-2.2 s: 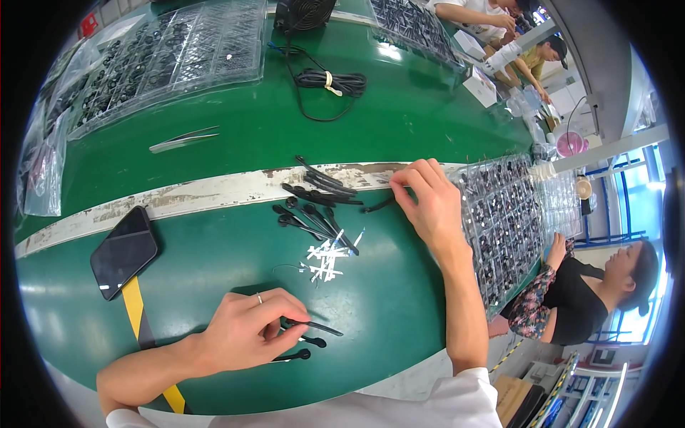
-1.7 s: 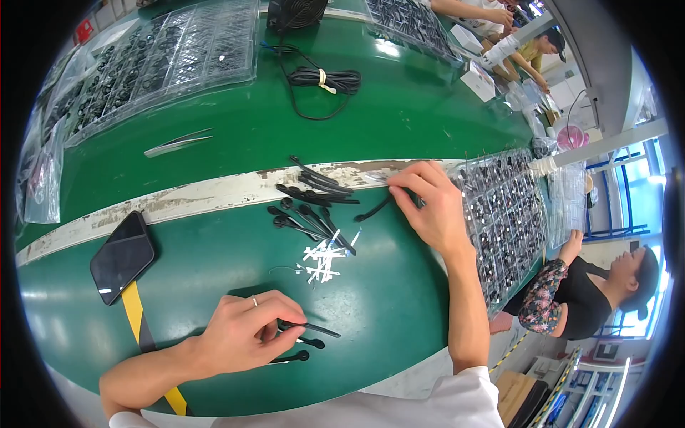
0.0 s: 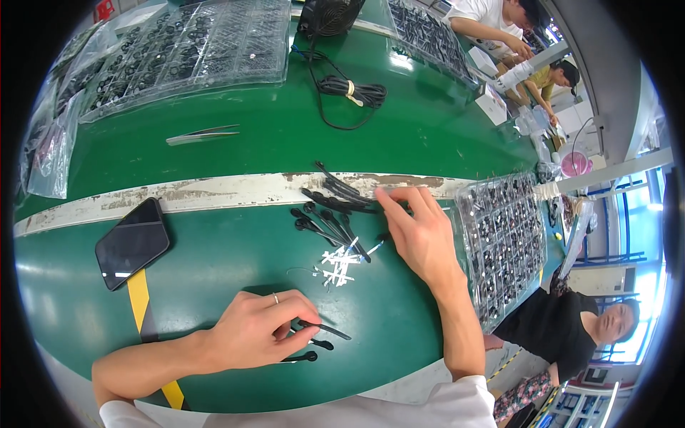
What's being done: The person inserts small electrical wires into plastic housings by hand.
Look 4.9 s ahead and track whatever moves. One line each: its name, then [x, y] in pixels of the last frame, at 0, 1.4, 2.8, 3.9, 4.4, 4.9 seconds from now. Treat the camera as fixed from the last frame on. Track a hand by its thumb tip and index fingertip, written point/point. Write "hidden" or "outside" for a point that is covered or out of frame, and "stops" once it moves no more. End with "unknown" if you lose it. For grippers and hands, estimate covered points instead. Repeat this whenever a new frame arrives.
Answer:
black plastic housing with round end: [321, 326] [322, 324] [318, 324] [313, 307] [313, 314] [321, 318]
small thin white strip: hidden hidden [424, 227] [323, 305] [320, 314] [324, 319]
left hand: [313, 332]/[311, 325] [314, 330]/[309, 323] [305, 328]/[307, 320] [303, 315]/[300, 303] [307, 320]/[300, 309] [307, 326]/[301, 316]
right hand: [396, 218]/[384, 192] [401, 190]/[403, 186] [434, 226]/[434, 218] [337, 312]/[334, 304] [332, 319]/[331, 320] [343, 320]/[331, 315]

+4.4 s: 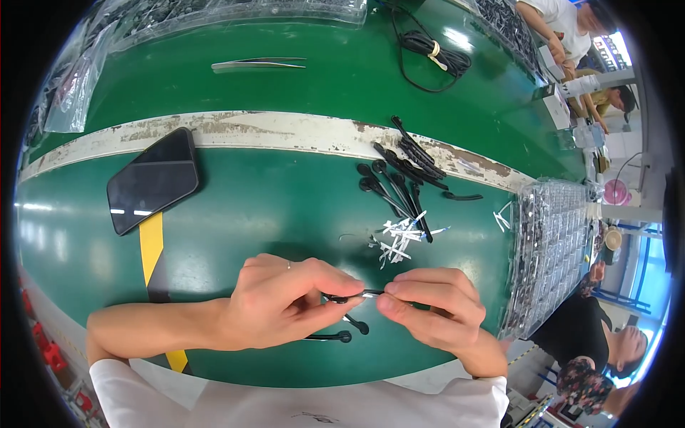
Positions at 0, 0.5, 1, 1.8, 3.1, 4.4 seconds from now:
black plastic housing with round end: [362, 293] [369, 299] [364, 302] [357, 309] [356, 297] [363, 292]
small thin white strip: [369, 294] [372, 301] [365, 300] [356, 310] [346, 298] hidden
left hand: [352, 298]/[350, 286] [350, 305]/[349, 295] [344, 303]/[345, 298] [341, 312]/[346, 311] [334, 306]/[330, 299] [347, 311]/[362, 301]
right hand: [379, 300]/[382, 303] [390, 303]/[385, 298] [388, 304]/[382, 296] [378, 308]/[376, 300] [386, 308]/[376, 285] [392, 279]/[376, 273]

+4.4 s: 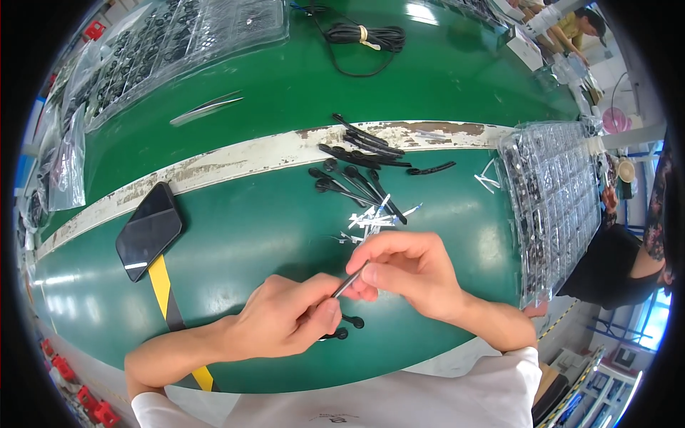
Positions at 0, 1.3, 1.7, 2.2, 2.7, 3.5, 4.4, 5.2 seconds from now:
left hand: [335, 309]/[346, 296] [338, 304]/[346, 289] [346, 312]/[343, 285] [341, 307]/[338, 284] [339, 306]/[337, 288] [321, 305]/[337, 284] [331, 311]/[331, 291] [331, 309]/[331, 292]

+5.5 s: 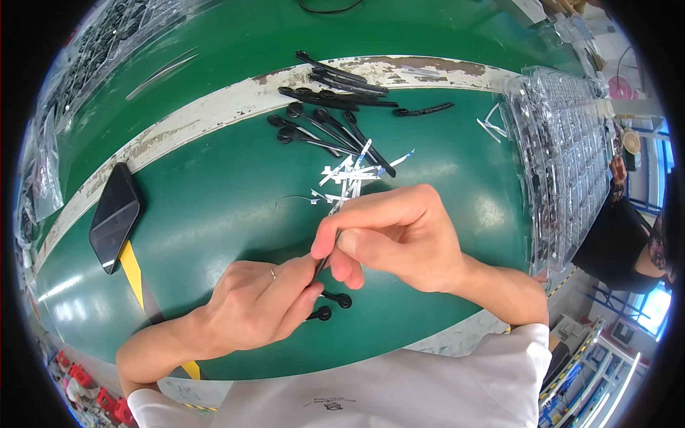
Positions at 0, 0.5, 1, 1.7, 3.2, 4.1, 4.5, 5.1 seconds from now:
black plastic housing with round end: [322, 263] [322, 261] [334, 262] [344, 256] [334, 267] [335, 275] [334, 280] [334, 284]
left hand: [311, 285]/[310, 264] [314, 282]/[318, 264] [315, 283]/[317, 277] [313, 277]/[315, 275] [303, 280]/[308, 277] [304, 283]/[313, 277] stops
right hand: [344, 241]/[318, 250] [336, 254]/[317, 249] [331, 269]/[326, 249] [333, 273]/[334, 253] [359, 257]/[330, 258] [359, 259]/[324, 262] [364, 256]/[330, 269] [362, 263]/[324, 269]

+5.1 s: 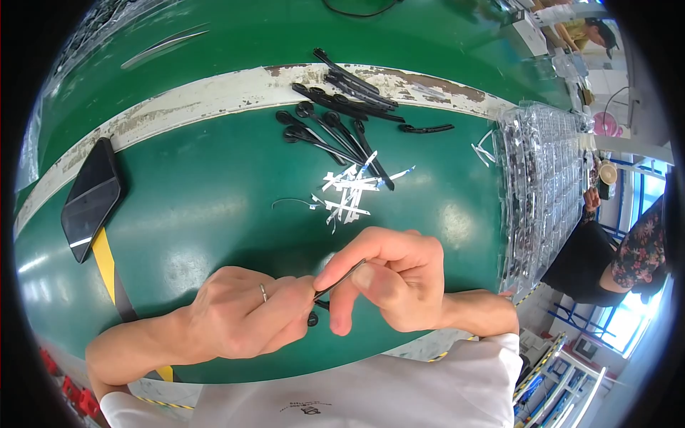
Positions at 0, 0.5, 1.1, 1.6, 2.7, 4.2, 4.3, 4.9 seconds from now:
black plastic housing with round end: [325, 290] [323, 289] [320, 287] [333, 271] [345, 290] [309, 289] [305, 279] [302, 273]
left hand: [288, 292]/[303, 284] [287, 292]/[302, 282] [293, 292]/[297, 290] [315, 302]/[315, 271] [318, 309]/[308, 298] [288, 289]/[292, 295] [281, 285]/[287, 289] [290, 278]/[297, 275]
right hand: [357, 271]/[321, 276] [360, 272]/[319, 276] [355, 271]/[316, 277] [361, 258]/[336, 254] [349, 302]/[360, 284] [321, 288]/[319, 279] [323, 282]/[320, 271] [332, 282]/[339, 279]

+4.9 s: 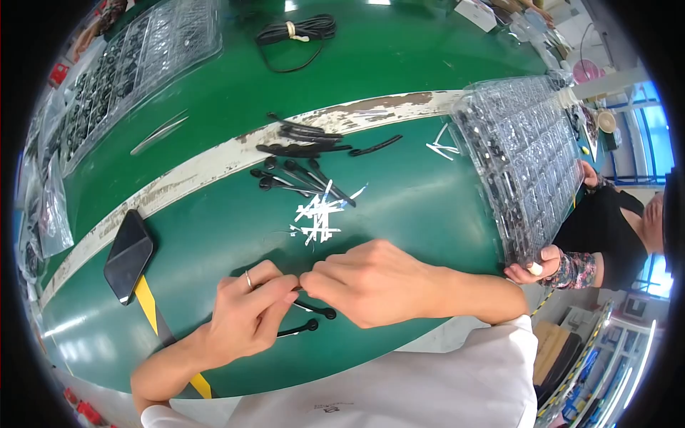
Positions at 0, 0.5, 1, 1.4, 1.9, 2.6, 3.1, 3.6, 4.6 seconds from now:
black plastic housing with round end: [299, 287] [300, 288] [306, 282] [291, 276] [301, 270] [323, 283] [326, 290] [321, 293] [316, 288]
left hand: [291, 293]/[295, 289] [287, 289]/[296, 286] [289, 283]/[294, 280] [277, 280]/[282, 277] [303, 284]/[306, 281] [322, 312]/[318, 300] [326, 320]/[317, 306] [324, 314]/[303, 304] [317, 315]/[311, 301]
right hand: [324, 291]/[328, 287] [324, 292]/[326, 291] [318, 282]/[338, 285] [307, 286]/[318, 285] [318, 263]/[310, 257] [331, 264]/[326, 266] [331, 289]/[330, 278] [327, 304]/[318, 282] [325, 271]/[316, 272]

